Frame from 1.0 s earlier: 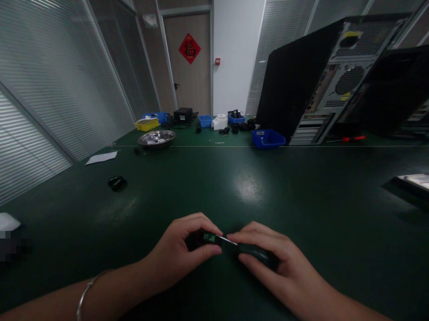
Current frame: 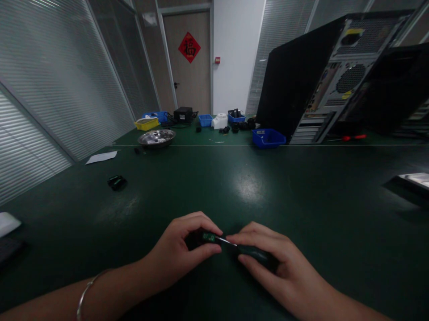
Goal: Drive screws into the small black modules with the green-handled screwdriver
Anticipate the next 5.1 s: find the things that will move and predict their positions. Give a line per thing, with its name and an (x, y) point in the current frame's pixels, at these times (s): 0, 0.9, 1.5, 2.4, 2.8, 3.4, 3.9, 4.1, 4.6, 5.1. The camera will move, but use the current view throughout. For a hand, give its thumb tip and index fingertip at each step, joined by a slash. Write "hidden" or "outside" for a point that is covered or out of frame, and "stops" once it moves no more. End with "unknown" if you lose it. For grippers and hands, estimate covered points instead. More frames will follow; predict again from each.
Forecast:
small black module with green circuit board: (210, 237) (210, 238) (210, 238) (214, 236) (212, 233) (209, 230) (209, 233) (209, 233) (210, 230) (211, 228)
left hand: (221, 249)/(223, 237) (220, 248)/(223, 238) (221, 248)/(224, 239) (218, 246)/(222, 234) (220, 248)/(218, 230) (218, 243)/(214, 229) (218, 247)/(215, 232) (218, 247)/(215, 232) (218, 241)/(215, 227) (216, 238)/(218, 223)
right hand: (241, 257)/(221, 246) (240, 259)/(220, 246) (241, 255)/(222, 244) (242, 257)/(229, 252) (245, 256)/(232, 249) (245, 256)/(231, 250) (244, 256)/(232, 250) (245, 256)/(231, 251) (246, 252)/(233, 247) (245, 250)/(234, 247)

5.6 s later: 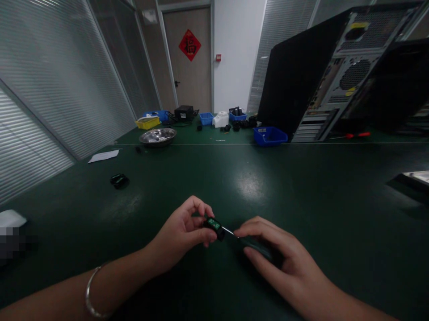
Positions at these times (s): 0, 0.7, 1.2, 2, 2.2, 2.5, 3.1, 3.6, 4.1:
green-handled screwdriver: (251, 243) (251, 243) (251, 245) (250, 246) (250, 247) (249, 248) (249, 250) (250, 253) (255, 239)
small black module with green circuit board: (214, 226) (215, 226) (213, 225) (210, 225) (211, 229) (210, 230) (210, 233) (210, 235) (207, 231)
left hand: (219, 236)/(204, 218) (216, 231)/(216, 216) (220, 244)/(217, 217) (219, 237)/(223, 227) (219, 240)/(225, 227) (221, 240)/(226, 231) (218, 243)/(224, 231) (219, 243)/(226, 236) (217, 241)/(223, 217)
right hand: (246, 247)/(233, 243) (247, 247)/(235, 244) (246, 251)/(234, 246) (246, 252)/(233, 246) (246, 253)/(232, 245) (246, 253)/(232, 248) (247, 256)/(231, 250) (246, 256)/(232, 250) (251, 245)/(239, 229)

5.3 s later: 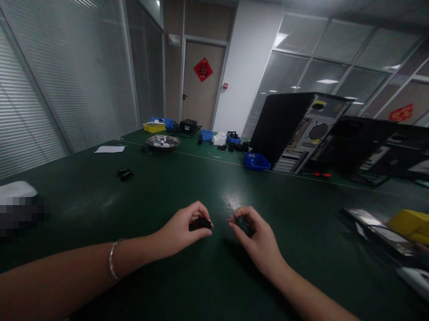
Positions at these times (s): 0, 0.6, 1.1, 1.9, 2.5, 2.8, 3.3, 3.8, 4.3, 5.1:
green-handled screwdriver: (241, 223) (229, 234) (236, 240) (244, 232) (239, 231) (240, 232) (240, 232) (243, 234) (247, 219) (231, 228)
small black module with green circuit board: (202, 224) (206, 237) (206, 235) (184, 191) (112, 183) (112, 183) (115, 184) (117, 184) stops
small black module with green circuit board: (126, 177) (126, 177) (126, 177) (126, 177) (126, 177) (126, 177) (126, 175) (127, 175) (209, 213) (205, 232)
left hand: (212, 235)/(211, 222) (219, 252)/(216, 236) (219, 247)/(215, 232) (185, 194)/(185, 190) (121, 183)/(120, 181) (118, 179)/(117, 180) (130, 177)/(129, 174) (129, 176)/(128, 172) (206, 213)/(210, 209) (205, 234)/(211, 225)
right hand: (231, 224)/(232, 222) (217, 236)/(216, 232) (222, 241)/(217, 237) (232, 230)/(229, 230) (230, 232)/(227, 231) (230, 232)/(227, 232) (231, 233)/(227, 233) (231, 232)/(227, 232) (239, 219)/(234, 219) (229, 233)/(220, 227)

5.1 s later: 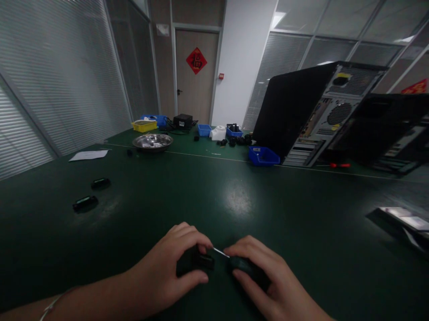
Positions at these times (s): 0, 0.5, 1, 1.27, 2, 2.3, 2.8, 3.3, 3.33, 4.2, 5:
green-handled screwdriver: (240, 264) (241, 264) (242, 277) (241, 282) (258, 261) (277, 278) (279, 284) (245, 304) (245, 302) (240, 304) (242, 300)
small black module with green circuit board: (204, 261) (206, 262) (206, 261) (206, 263) (208, 264) (211, 272) (214, 280) (217, 304) (217, 303) (219, 300) (220, 298)
left hand: (203, 273)/(210, 258) (201, 264)/(205, 267) (197, 264)/(203, 262) (198, 268)/(203, 267) (199, 268)/(203, 277) (200, 275)/(206, 283) (204, 279)/(209, 289) (207, 302)/(216, 286) (207, 304)/(215, 284) (206, 293)/(215, 286) (207, 294)/(218, 290)
right hand: (237, 272)/(224, 264) (237, 271)/(223, 261) (240, 286)/(224, 278) (240, 291)/(222, 282) (250, 267)/(239, 247) (287, 305)/(266, 260) outside/(268, 268) outside/(225, 315) outside/(222, 310) outside/(216, 306) outside/(218, 307)

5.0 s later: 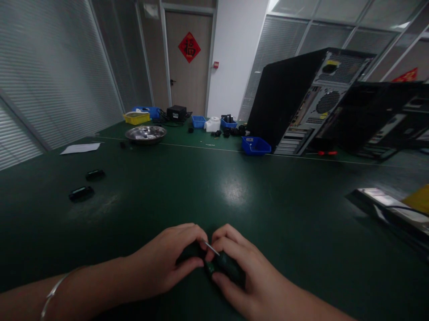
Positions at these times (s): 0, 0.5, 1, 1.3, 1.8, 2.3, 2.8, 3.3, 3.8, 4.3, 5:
green-handled screwdriver: (227, 264) (230, 243) (237, 229) (237, 234) (234, 238) (233, 236) (233, 238) (231, 237) (233, 244) (234, 246) (234, 248)
small black module with green circuit board: (208, 264) (206, 250) (201, 239) (201, 239) (202, 239) (199, 232) stops
left hand: (198, 263)/(208, 259) (195, 257)/(202, 248) (174, 202)/(176, 222) (160, 206)/(172, 234) (193, 243)/(204, 236) (192, 237)/(200, 230) (192, 234)/(201, 230) (191, 234)/(200, 230) (191, 235)/(200, 231) (191, 237)/(203, 226) (189, 235)/(205, 240)
right hand: (222, 282)/(206, 269) (228, 257)/(213, 233) (235, 234)/(226, 221) (235, 237)/(224, 227) (231, 242)/(221, 240) (232, 241)/(222, 234) (230, 241)/(221, 239) (229, 239)/(219, 227) (231, 242)/(226, 248) (231, 246)/(226, 254) (233, 252)/(224, 258)

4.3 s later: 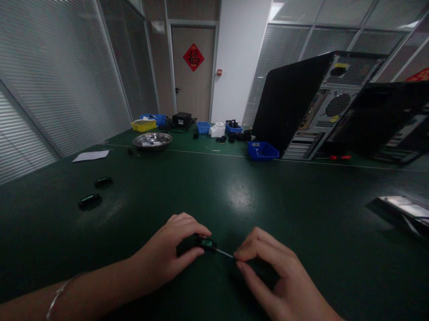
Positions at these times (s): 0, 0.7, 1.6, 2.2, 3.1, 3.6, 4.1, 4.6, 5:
green-handled screwdriver: (246, 262) (246, 265) (242, 271) (242, 267) (245, 250) (243, 256) stops
left hand: (199, 250)/(211, 238) (197, 248)/(214, 254) (204, 253)/(220, 261) (203, 255)/(216, 257) (199, 252)/(204, 242) (200, 244)/(208, 237) (200, 243)/(209, 237) (200, 244)/(210, 237) (202, 251)/(211, 244)
right hand: (243, 263)/(237, 271) (245, 269)/(236, 276) (242, 271)/(234, 283) (245, 273)/(232, 277) (239, 250)/(233, 246) (237, 254)/(231, 249) (238, 259)/(230, 252) stops

